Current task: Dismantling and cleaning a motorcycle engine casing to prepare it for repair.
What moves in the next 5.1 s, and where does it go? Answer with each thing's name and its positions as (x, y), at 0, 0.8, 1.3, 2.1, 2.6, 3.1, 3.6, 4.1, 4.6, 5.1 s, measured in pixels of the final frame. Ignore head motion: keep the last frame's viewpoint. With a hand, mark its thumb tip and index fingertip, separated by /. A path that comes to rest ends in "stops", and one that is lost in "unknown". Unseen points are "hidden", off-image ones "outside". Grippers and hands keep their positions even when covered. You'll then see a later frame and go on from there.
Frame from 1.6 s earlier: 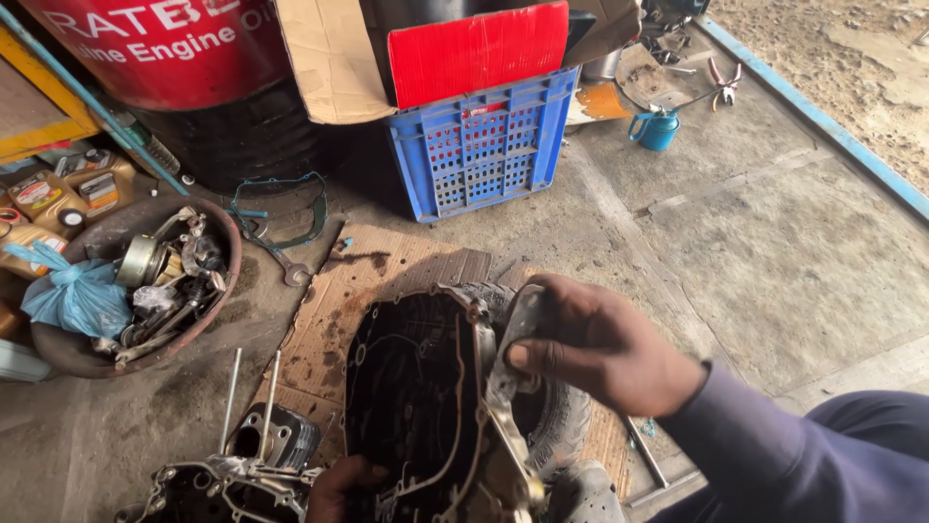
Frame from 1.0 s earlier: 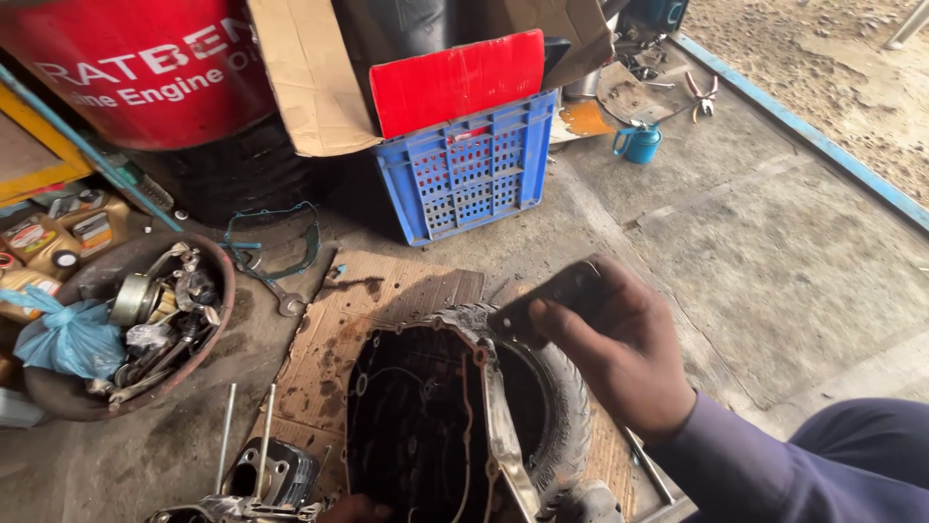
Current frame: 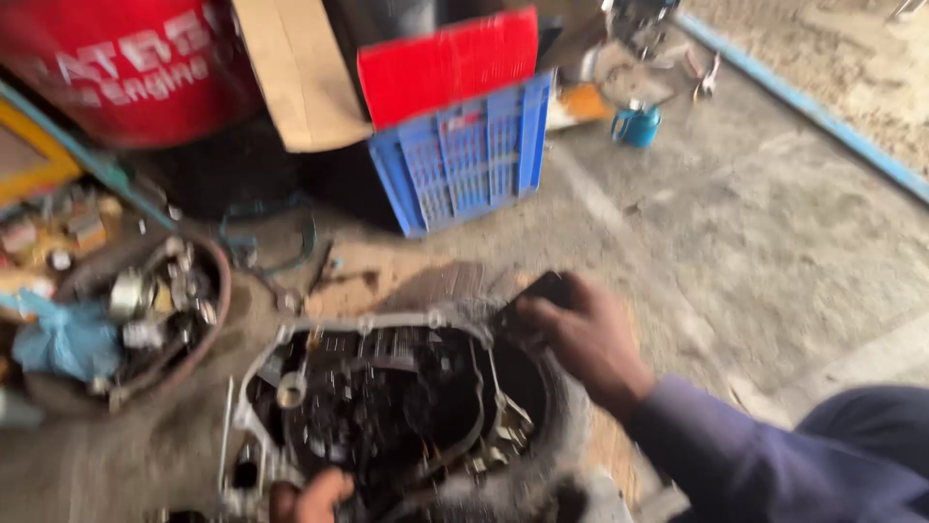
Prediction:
silver engine side cover: hidden (432, 427) (431, 445) (447, 453) (423, 447) (418, 456) (423, 451) (421, 443) (430, 440) (422, 438)
flat metal scraper blade: (530, 302) (494, 321) (478, 345) (528, 332) (534, 444) (516, 459) (511, 455) (496, 446) (517, 435) (493, 445)
right hand: (524, 301)/(522, 295) (493, 327)/(492, 316) (473, 360)/(465, 348) (529, 335)/(518, 330) (547, 446)/(542, 431) (524, 448)/(515, 446) (519, 443)/(514, 446) (509, 431)/(504, 434) (515, 420)/(513, 428) (506, 426)/(502, 429)

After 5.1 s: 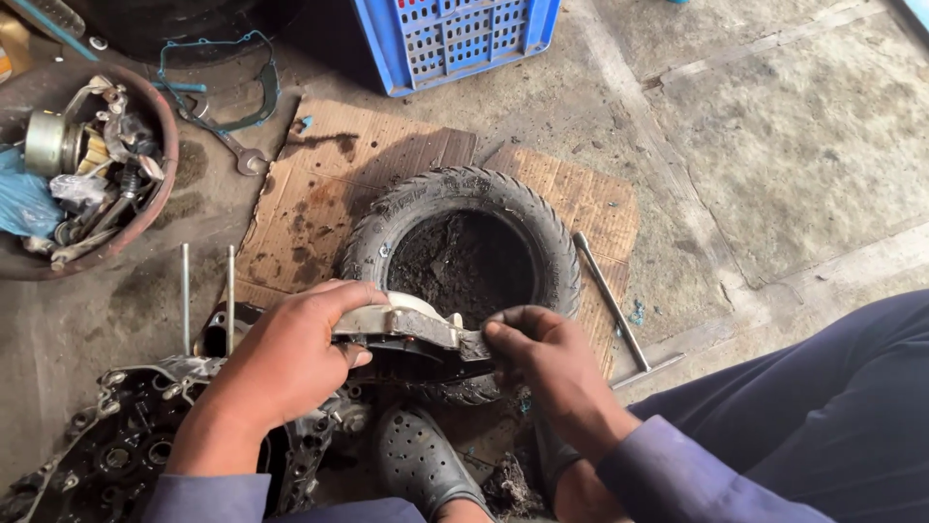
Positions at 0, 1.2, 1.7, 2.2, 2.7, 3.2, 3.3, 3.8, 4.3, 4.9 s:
silver engine side cover: (406, 334) (421, 334) (418, 331) (423, 335) (427, 331) (429, 333) (429, 333) (427, 331) (431, 331) (434, 331)
flat metal scraper blade: (482, 344) (490, 325) (483, 333) (482, 333) (487, 327) (489, 334) (485, 333) (477, 325) (481, 327) (496, 333)
left hand: (372, 354)/(381, 294) (386, 357)/(397, 295) (389, 357)/(398, 293) (392, 359)/(404, 297) (394, 353)/(407, 293) (392, 357)/(410, 297) (390, 354)/(410, 292) (381, 355)/(408, 297) (392, 354)/(413, 297) (396, 356)/(418, 294)
right hand: (498, 326)/(492, 329) (496, 312)/(489, 316) (493, 314)/(488, 320) (493, 315)/(488, 323) (499, 309)/(492, 316) (503, 315)/(498, 323) (495, 317)/(489, 324) (494, 305)/(487, 315) (496, 305)/(489, 316) (504, 311)/(498, 323)

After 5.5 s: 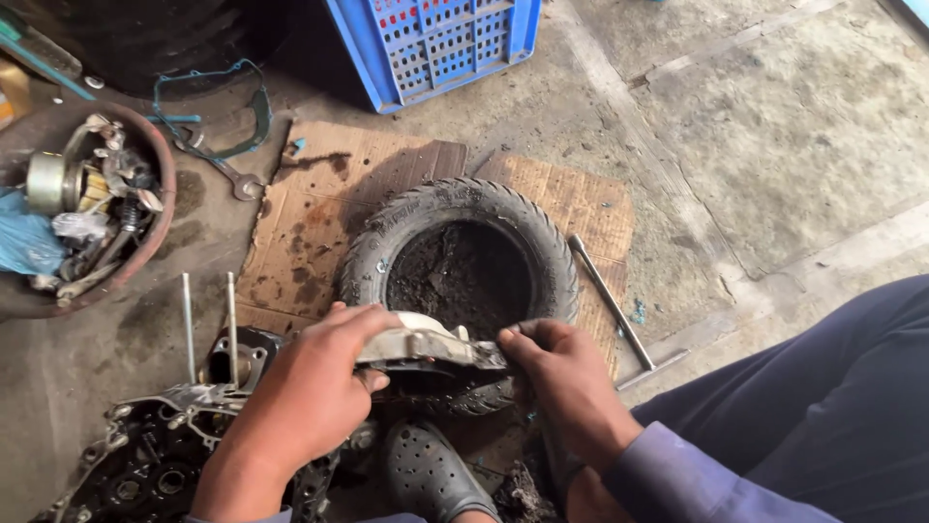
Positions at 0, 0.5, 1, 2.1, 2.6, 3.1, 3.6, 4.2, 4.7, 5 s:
flat metal scraper blade: (493, 353) (487, 350) (486, 350) (485, 347) (482, 352) (476, 346) (473, 341) (468, 337) (476, 343) (474, 341)
left hand: (376, 380)/(394, 326) (368, 379)/(394, 314) (374, 376)/(396, 313) (377, 377)/(398, 315) (378, 375)/(403, 314) (382, 375)/(403, 317) (382, 374)/(402, 310) (385, 372)/(413, 316) stops
right hand: (501, 328)/(497, 339) (495, 330)/(495, 336) (489, 327)/(488, 335) (494, 328)/(493, 333) (494, 328)/(490, 335) (486, 324)/(481, 334) stops

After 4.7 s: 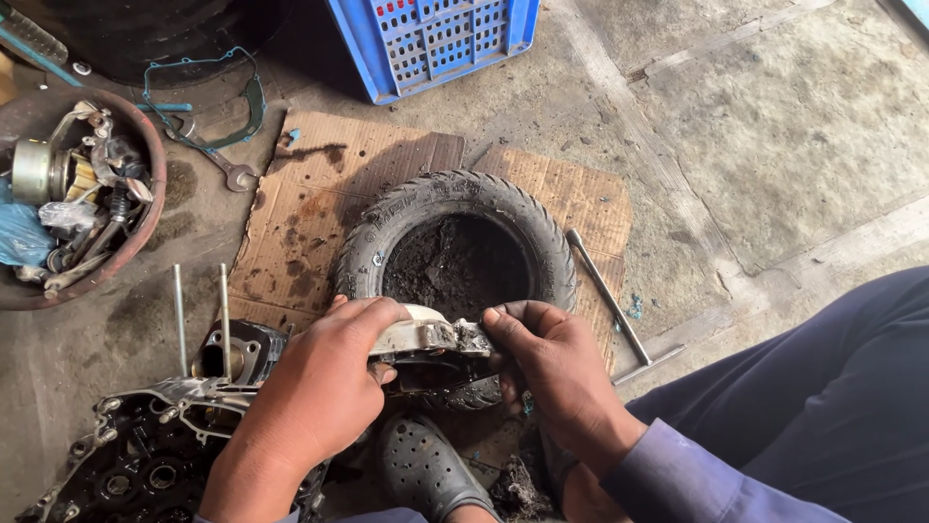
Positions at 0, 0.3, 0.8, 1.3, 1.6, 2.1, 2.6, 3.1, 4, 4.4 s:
silver engine side cover: (421, 344) (422, 344) (428, 342) (425, 345) (427, 343) (427, 346) (419, 350) (395, 357) (400, 355) (407, 341)
flat metal scraper blade: (478, 337) (476, 335) (474, 334) (472, 339) (474, 335) (499, 305) (524, 266) (520, 302) (514, 361) (514, 363)
left hand: (390, 368)/(405, 304) (391, 368)/(410, 306) (380, 365)/(415, 311) (388, 367)/(413, 315) (384, 369)/(413, 313) (382, 368)/(408, 308) (378, 373)/(401, 315) (371, 384)/(381, 328) (359, 378)/(362, 321) (374, 361)/(367, 308)
right hand: (493, 315)/(487, 325) (490, 313)/(483, 325) (489, 311)/(481, 324) (484, 315)/(480, 326) (486, 310)/(481, 328) (521, 293)/(508, 295) (530, 284)/(515, 272) (519, 336)/(521, 332) (526, 358)/(523, 361) (517, 361)/(521, 369)

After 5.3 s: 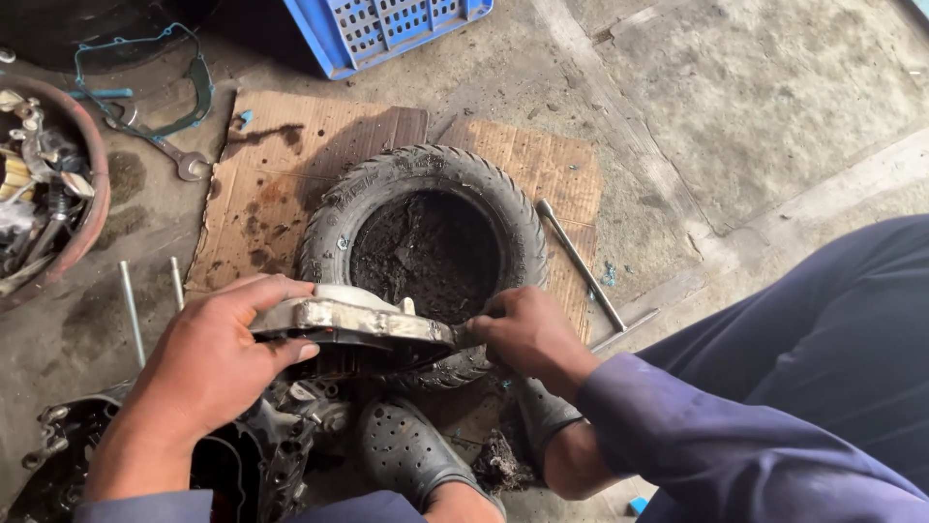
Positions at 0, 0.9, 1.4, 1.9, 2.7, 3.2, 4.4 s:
silver engine side cover: (357, 325) (338, 328) (336, 326) (335, 326) (344, 324) (343, 331) (322, 336)
flat metal scraper blade: (467, 333) (454, 339) (450, 327) (448, 337) (443, 331) (439, 296) (447, 327)
left hand: (321, 350)/(312, 289) (304, 352)/(295, 289) (297, 351)/(291, 293) (294, 347)/(283, 294) (304, 346)/(292, 291) (305, 348)/(298, 301) (291, 350)/(272, 292)
right hand: (470, 326)/(482, 329) (459, 330)/(466, 343) (455, 320)/(455, 329) (453, 326)/(459, 336) (448, 318)/(452, 331) (451, 285)/(451, 305) (458, 335)/(438, 321)

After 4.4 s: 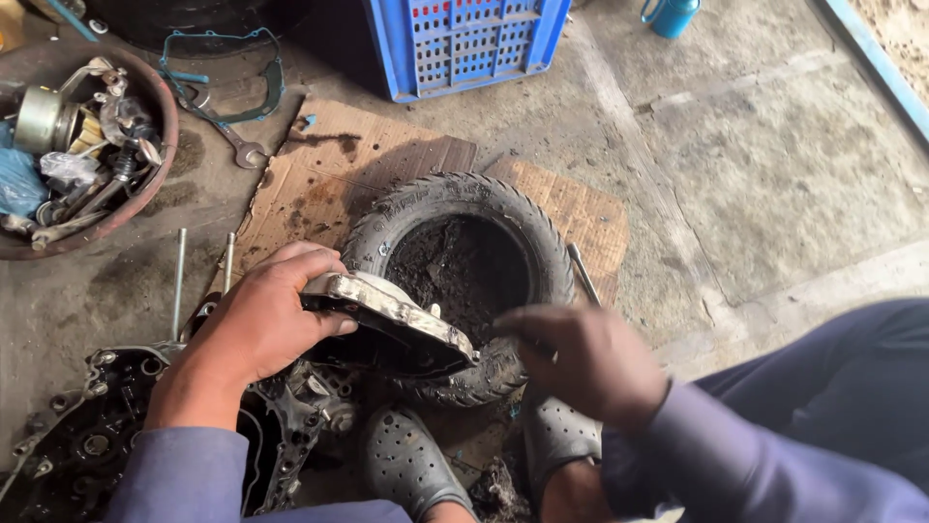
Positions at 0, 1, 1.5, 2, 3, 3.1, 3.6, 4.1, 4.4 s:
silver engine side cover: (383, 320) (389, 318) (401, 314) (398, 314) (392, 305) stops
flat metal scraper blade: (505, 333) (497, 333) (493, 326) (441, 317) (430, 325) (428, 324) (426, 320) (424, 318) hidden
left hand: (354, 326)/(347, 271) (367, 319)/(356, 278) (369, 322)/(363, 278) (378, 326)/(377, 274) (378, 325)/(380, 272) (378, 324)/(380, 271) (379, 320)/(378, 271) (379, 320)/(378, 271) (373, 314)/(392, 274)
right hand: (515, 342)/(496, 326) (491, 336)/(486, 313) (494, 326)/(484, 307) (487, 348)/(449, 320) (477, 365)/(444, 325) (474, 367)/(444, 324) (466, 369)/(439, 316) (465, 360)/(437, 314) (457, 325)/(432, 277)

